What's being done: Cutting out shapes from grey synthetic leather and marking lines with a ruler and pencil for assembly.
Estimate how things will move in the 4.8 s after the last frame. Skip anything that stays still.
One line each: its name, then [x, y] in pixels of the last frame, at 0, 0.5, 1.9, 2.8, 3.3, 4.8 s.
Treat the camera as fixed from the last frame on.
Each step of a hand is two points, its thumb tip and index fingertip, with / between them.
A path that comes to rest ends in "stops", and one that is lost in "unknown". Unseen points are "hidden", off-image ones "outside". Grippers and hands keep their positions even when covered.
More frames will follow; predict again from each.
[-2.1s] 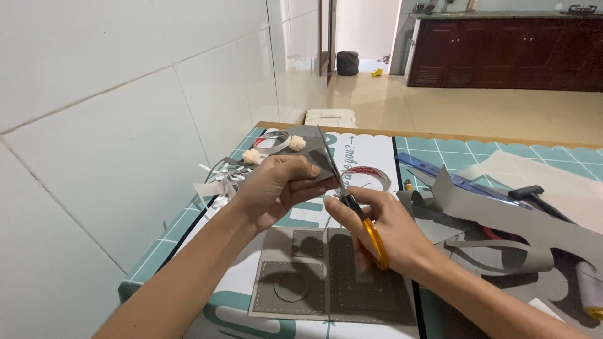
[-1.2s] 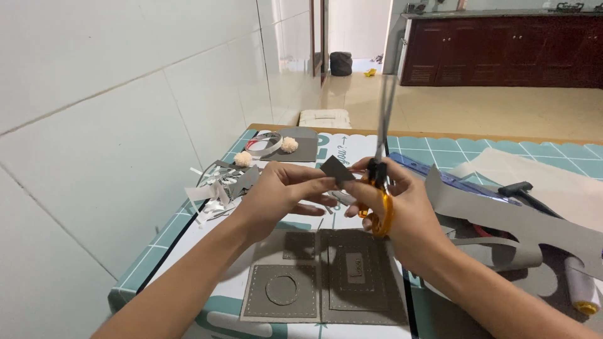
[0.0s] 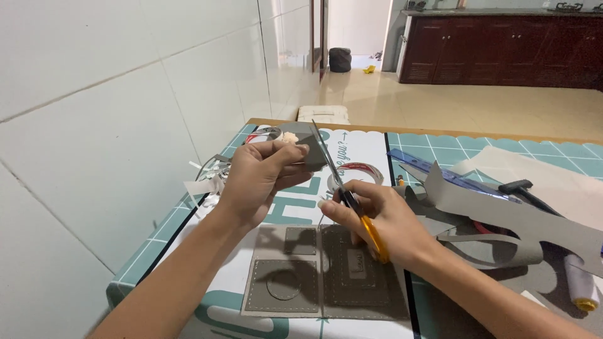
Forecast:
small grey leather piece: [313, 153] [313, 157] [312, 159] [316, 160] [315, 160] [301, 157]
right hand: [321, 204]/[327, 208] [322, 209]/[328, 216] stops

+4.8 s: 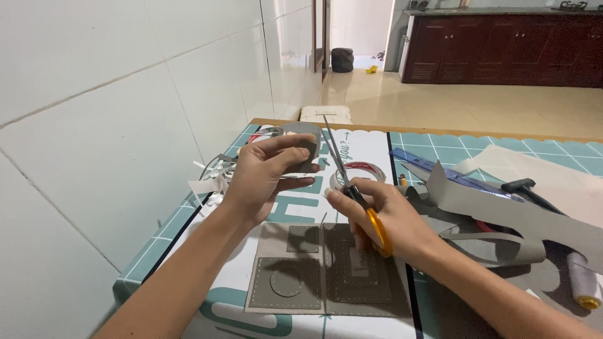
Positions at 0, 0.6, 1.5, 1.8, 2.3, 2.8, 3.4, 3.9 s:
small grey leather piece: [303, 156] [311, 151] [320, 156] [319, 156] [319, 156] [314, 151] [303, 144] [310, 147]
left hand: [311, 152]/[312, 140] [322, 156]/[324, 149] [324, 157]/[322, 149] [324, 157]/[322, 149] [322, 155]/[319, 148] [317, 152]/[316, 146] [308, 148]/[300, 134] [313, 150]/[305, 139]
right hand: [328, 195]/[335, 215] [323, 202]/[330, 220] [320, 204]/[331, 213] [322, 204]/[332, 214] [321, 208]/[335, 214] [337, 186]/[338, 208] [328, 194]/[332, 215] [323, 200]/[330, 220]

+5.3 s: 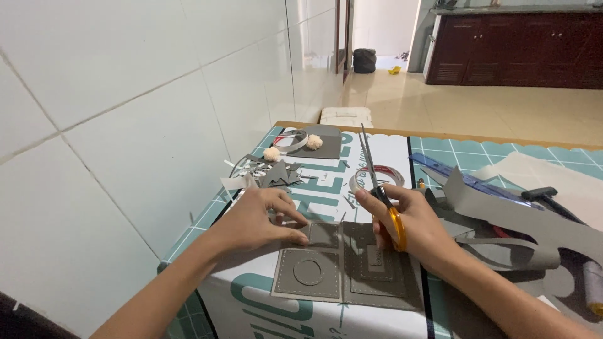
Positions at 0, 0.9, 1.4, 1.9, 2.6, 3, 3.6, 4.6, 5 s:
orange-handled scissors: [380, 195] [378, 194] [377, 196] [376, 196] [374, 200] [377, 201] [388, 180] [349, 198] [358, 191]
left hand: [309, 240]/[308, 223] [305, 241]/[305, 221] [304, 241]/[308, 225] [302, 235]/[307, 224] [297, 234]/[305, 226] [296, 234]/[304, 227] [294, 235]/[305, 226] [303, 227]/[294, 206] [307, 257]/[305, 222]
right hand: [360, 196]/[362, 211] [363, 199]/[363, 213] [356, 201]/[366, 217] [355, 202]/[366, 221] [353, 207]/[361, 223] [356, 220]/[365, 195] [392, 203]/[397, 173] [370, 213]/[360, 204] [358, 246]/[353, 210]

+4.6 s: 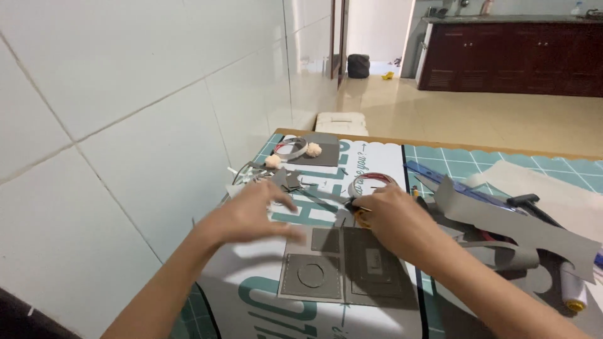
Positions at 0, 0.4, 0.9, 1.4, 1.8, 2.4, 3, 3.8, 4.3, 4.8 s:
orange-handled scissors: [349, 204] [362, 198] stops
stitched grey leather card: [343, 265] [345, 262] [349, 184] [378, 118] [360, 143] [351, 149] [358, 146] stops
bunch of grey leather scraps: [499, 233] [499, 233] [499, 233] [499, 233] [499, 233] [499, 233] [499, 233] [479, 224] [487, 215] [488, 181]
left hand: [308, 233]/[297, 213] [311, 261]/[307, 228] [299, 109]/[349, 154] [383, 123]/[372, 94] [361, 149]/[357, 132] [365, 98]/[348, 113] [339, 127]/[334, 131] [449, 231]/[446, 190] [451, 176]/[456, 174] [454, 204]/[471, 210]
right hand: [368, 219]/[359, 210] [358, 250]/[353, 217] [387, 166]/[386, 165] [474, 117]/[464, 125] [511, 167]/[500, 165] [520, 177]/[513, 188] [524, 176]/[521, 188] [483, 217]/[478, 195] [474, 247]/[467, 192] [524, 205]/[522, 211]

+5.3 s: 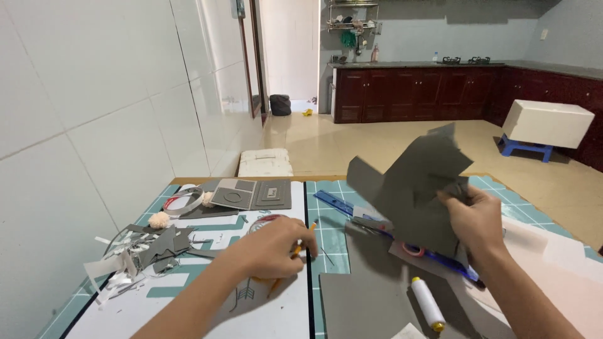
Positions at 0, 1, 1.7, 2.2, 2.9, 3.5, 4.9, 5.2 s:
bunch of grey leather scraps: [421, 193] [429, 226] stops
orange pencil: [293, 257] [295, 236] stops
large grey leather sheet: [382, 292] [369, 321] [369, 327] [371, 317] [415, 315] [456, 270] [414, 322] [436, 263]
red-handled scissors: [407, 245] hidden hidden [370, 244] [446, 236] stops
white thread spool: [428, 303] [428, 303] [428, 303] [428, 303] [447, 271] hidden hidden hidden
left hand: [294, 259]/[312, 260] [335, 281]/[314, 286] [327, 294]/[294, 288] [317, 298]/[289, 295] [346, 267]/[368, 235] [393, 273]/[396, 239] [362, 305]/[409, 296] [376, 242]/[415, 234]
right hand: [440, 194]/[437, 192] [350, 269]/[334, 260] [348, 271]/[332, 267] [390, 268]/[372, 257] [464, 298]/[433, 282] [489, 326]/[446, 307] [421, 275]/[394, 253] [448, 265]/[433, 253]

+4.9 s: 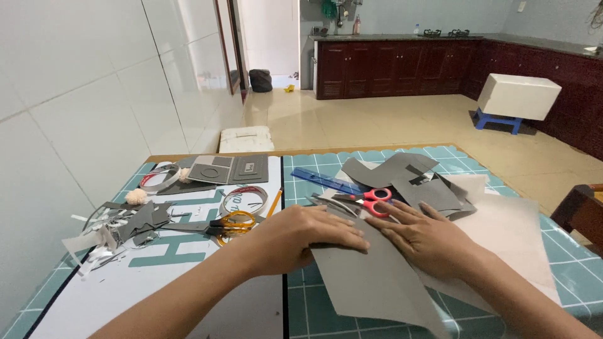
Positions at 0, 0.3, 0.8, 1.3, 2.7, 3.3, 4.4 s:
large grey leather sheet: [372, 268] [392, 218] [403, 146] [375, 122] [303, 285] [307, 283] [286, 288]
left hand: [328, 258]/[366, 246] [340, 202]/[372, 192] [344, 122]/[356, 126] [313, 83]/[329, 85] [342, 242]/[333, 208] [260, 265]/[301, 215] [295, 219]/[294, 213]
right hand: [383, 231]/[361, 215] [407, 222]/[396, 214] [419, 203]/[407, 206] [421, 221]/[408, 215] [367, 268]/[357, 237] outside/[290, 314] unknown

